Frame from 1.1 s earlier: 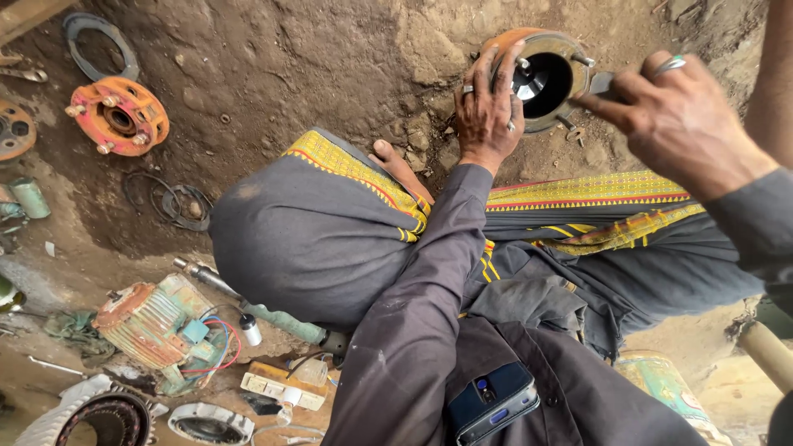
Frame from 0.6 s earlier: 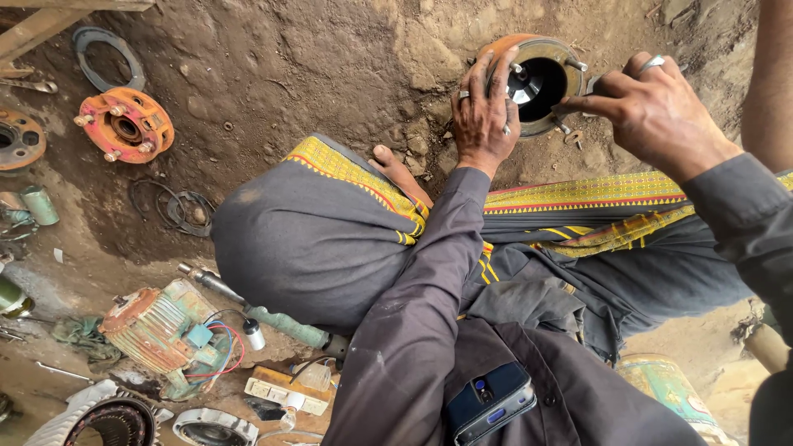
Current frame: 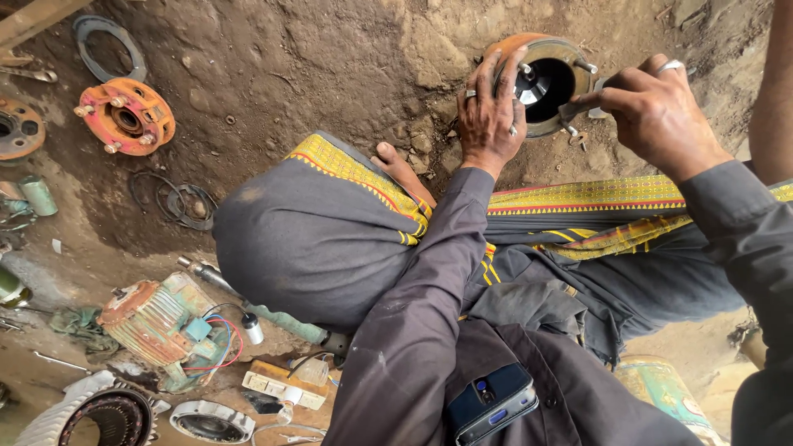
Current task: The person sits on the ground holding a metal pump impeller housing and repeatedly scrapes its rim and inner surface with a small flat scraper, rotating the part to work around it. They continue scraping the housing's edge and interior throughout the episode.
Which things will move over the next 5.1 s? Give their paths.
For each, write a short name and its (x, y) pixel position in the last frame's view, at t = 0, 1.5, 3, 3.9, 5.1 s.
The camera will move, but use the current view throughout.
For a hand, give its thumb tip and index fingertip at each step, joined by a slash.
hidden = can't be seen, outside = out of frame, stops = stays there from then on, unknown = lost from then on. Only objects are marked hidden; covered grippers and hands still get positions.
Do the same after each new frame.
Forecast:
round metal pump impeller housing: (537, 84) (539, 92) (538, 86) (546, 104) (544, 100)
small flat metal scraper: (580, 105) (552, 139) (601, 95) (569, 154) (567, 119)
left hand: (515, 90)/(517, 36) (514, 95)/(517, 38) (514, 90)/(518, 36) (516, 104)/(526, 52) (513, 103)/(522, 50)
right hand: (608, 99)/(585, 98) (547, 159)/(557, 143) (594, 106)/(581, 106) (581, 140)/(593, 132) (595, 131)/(591, 116)

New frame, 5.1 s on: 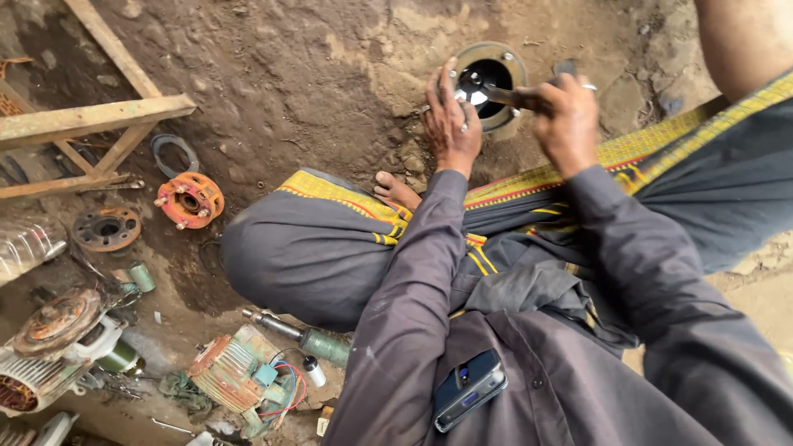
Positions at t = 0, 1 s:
small flat metal scraper: (508, 97) (508, 139)
right hand: (538, 99)/(528, 87) (508, 156)/(513, 143)

